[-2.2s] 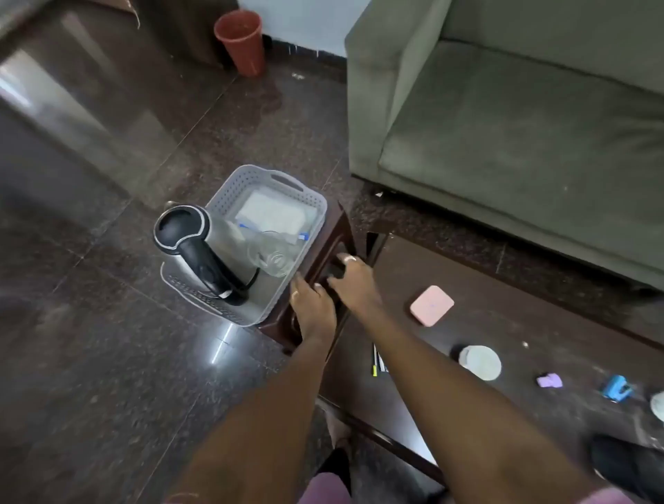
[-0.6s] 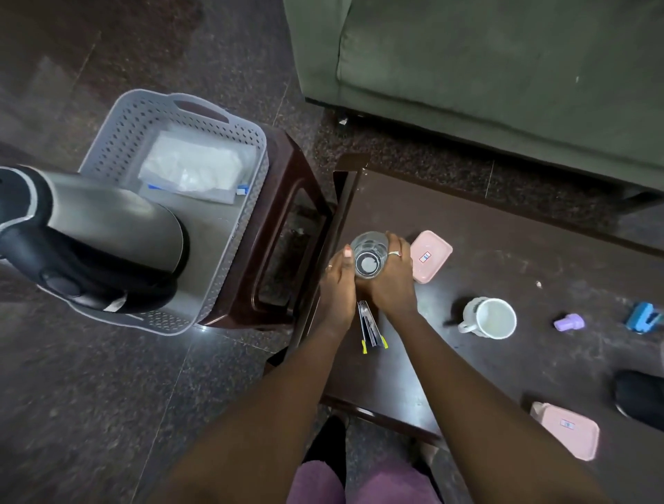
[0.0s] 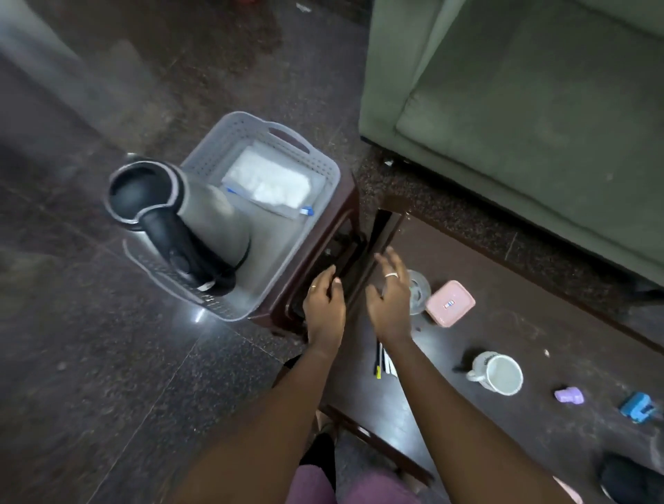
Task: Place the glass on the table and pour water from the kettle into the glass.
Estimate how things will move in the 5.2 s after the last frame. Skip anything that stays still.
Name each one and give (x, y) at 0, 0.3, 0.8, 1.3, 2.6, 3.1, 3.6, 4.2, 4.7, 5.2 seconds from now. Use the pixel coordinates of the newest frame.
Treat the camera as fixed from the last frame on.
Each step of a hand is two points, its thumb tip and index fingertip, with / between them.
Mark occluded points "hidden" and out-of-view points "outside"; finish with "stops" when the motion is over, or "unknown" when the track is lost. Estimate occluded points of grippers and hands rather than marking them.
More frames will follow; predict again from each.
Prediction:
steel kettle with black handle: (182, 225) (182, 225) (174, 214) (250, 190) (495, 339) (496, 341) (496, 346) (492, 348) (490, 356) (487, 355)
left hand: (333, 281)/(333, 267) (247, 320)/(248, 309) (233, 310)/(199, 296) (256, 314)/(248, 280) (403, 309)/(390, 267) (397, 304)/(389, 271) stops
right hand: (371, 285)/(376, 255) (184, 277)/(206, 259) (177, 256)/(186, 255) (284, 242)/(303, 231) (499, 315)/(505, 299) (497, 309)/(506, 293) (496, 312)/(505, 296) (496, 320)/(506, 311) (495, 328)/(503, 318) (489, 324)/(501, 313)

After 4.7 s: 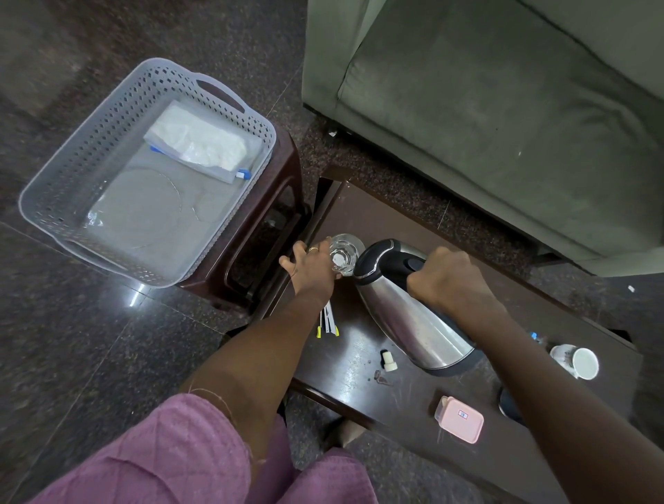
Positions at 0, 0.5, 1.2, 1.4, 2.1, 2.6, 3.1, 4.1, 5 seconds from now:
right hand: (417, 279)/(425, 271) (413, 276)/(423, 268) (412, 274)/(423, 266) (411, 273)/(421, 266) (409, 265)/(419, 252) stops

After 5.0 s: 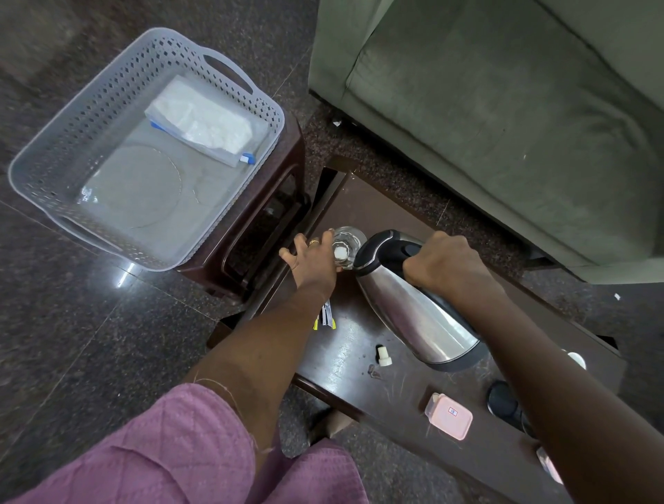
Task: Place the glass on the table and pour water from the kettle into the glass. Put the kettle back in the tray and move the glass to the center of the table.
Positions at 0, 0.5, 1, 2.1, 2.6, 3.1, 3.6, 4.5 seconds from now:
steel kettle with black handle: (416, 299) (416, 300) (409, 304) (274, 177) (143, 140) (126, 149) (106, 161) (106, 161)
left hand: (333, 265)/(329, 233) (335, 266)/(329, 234) (333, 268)/(328, 236) (94, 249)/(48, 210) (99, 247)/(64, 225) (102, 249)/(63, 225) (240, 275)/(233, 245) (343, 277)/(315, 238)
right hand: (411, 263)/(423, 252) (414, 267)/(425, 256) (434, 291)/(441, 283) (315, 255)/(330, 247) (155, 198)/(155, 183) (136, 195)/(150, 184) (198, 215)/(207, 189) (331, 272)/(341, 223)

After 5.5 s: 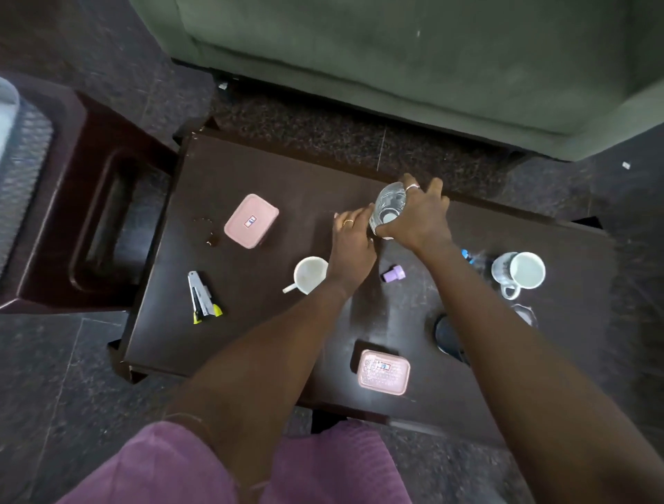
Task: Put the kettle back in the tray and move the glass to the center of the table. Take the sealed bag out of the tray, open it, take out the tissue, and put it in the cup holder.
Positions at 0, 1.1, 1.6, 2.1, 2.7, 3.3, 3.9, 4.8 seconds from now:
clear zip bag with blue seal: outside outside outside outside outside outside (212, 123) (324, 226)
left hand: (361, 238)/(369, 207) (364, 231)/(373, 211) (359, 234)/(366, 207) (282, 219)/(282, 189) outside outside (219, 195)/(211, 163) (281, 259)/(290, 242)
right hand: (373, 229)/(404, 177) (374, 231)/(403, 182) (375, 241)/(414, 188) (292, 197)/(319, 163) outside outside (221, 147)/(222, 149) (337, 219)/(321, 228)

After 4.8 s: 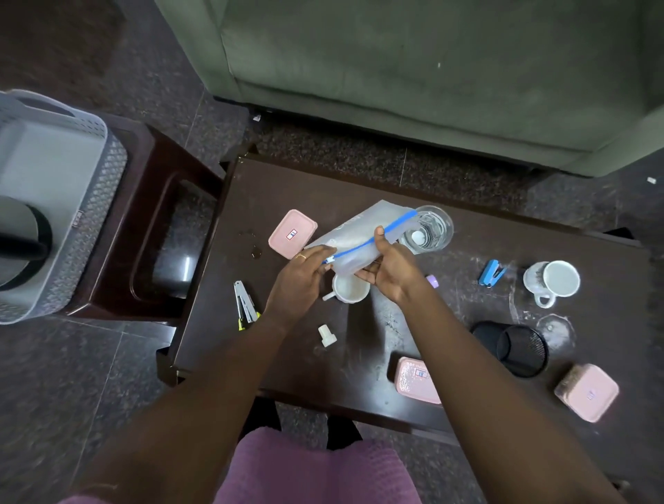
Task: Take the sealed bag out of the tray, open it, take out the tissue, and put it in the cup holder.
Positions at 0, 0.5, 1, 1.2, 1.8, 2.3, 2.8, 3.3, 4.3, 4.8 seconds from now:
clear zip bag with blue seal: (363, 235) (343, 213) (321, 225) (319, 238) (319, 227) (318, 232) (323, 230) (335, 191) (355, 213) (360, 219)
left hand: (324, 266)/(331, 250) (290, 203)/(288, 197) (290, 216)/(290, 208) (286, 216)/(287, 217) (266, 211)/(270, 207) (269, 220)/(270, 213) (285, 196)/(288, 199) (326, 175)/(328, 171) (321, 204)/(335, 191) (326, 206)/(338, 204)
right hand: (375, 228)/(358, 238) (356, 234)/(356, 244) (302, 211)/(295, 191) (306, 209)/(298, 202) (381, 182)/(371, 178) (341, 221)/(336, 196) (339, 210)/(330, 208) (354, 177)/(344, 186) (344, 218)/(326, 205) (349, 208)/(344, 218)

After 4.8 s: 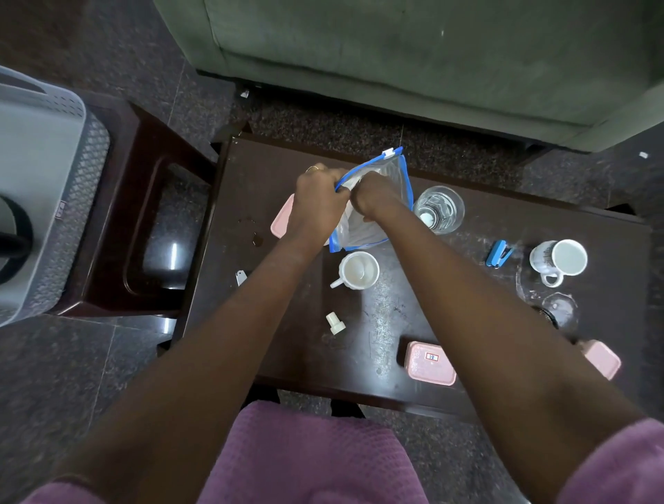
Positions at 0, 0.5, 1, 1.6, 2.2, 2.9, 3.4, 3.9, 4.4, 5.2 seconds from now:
clear zip bag with blue seal: (369, 203) (366, 198) (385, 210) (409, 219) (414, 225) (410, 225) (409, 225) (410, 226) (407, 223) (385, 190)
white folded tissue: hidden (390, 201) (451, 193) (562, 310) (548, 340) (522, 328) (519, 327) (521, 329) (522, 335) hidden
left hand: (336, 189)/(348, 187) (346, 187)/(353, 182) (359, 195)/(367, 201) (384, 213)/(391, 207) (404, 227)/(412, 208) (402, 224)/(408, 202) (400, 227)/(406, 202) (403, 228)/(407, 203) (406, 225)/(412, 205) (389, 172)/(388, 161)
right hand: (357, 192)/(352, 201) (390, 173)/(397, 165) (448, 178)/(461, 175) (564, 294)/(578, 298) (547, 342)/(548, 327) (533, 318)/(532, 319) (533, 323)/(543, 320) (544, 327)/(554, 318) (518, 250)/(514, 227) (424, 168)/(418, 156)

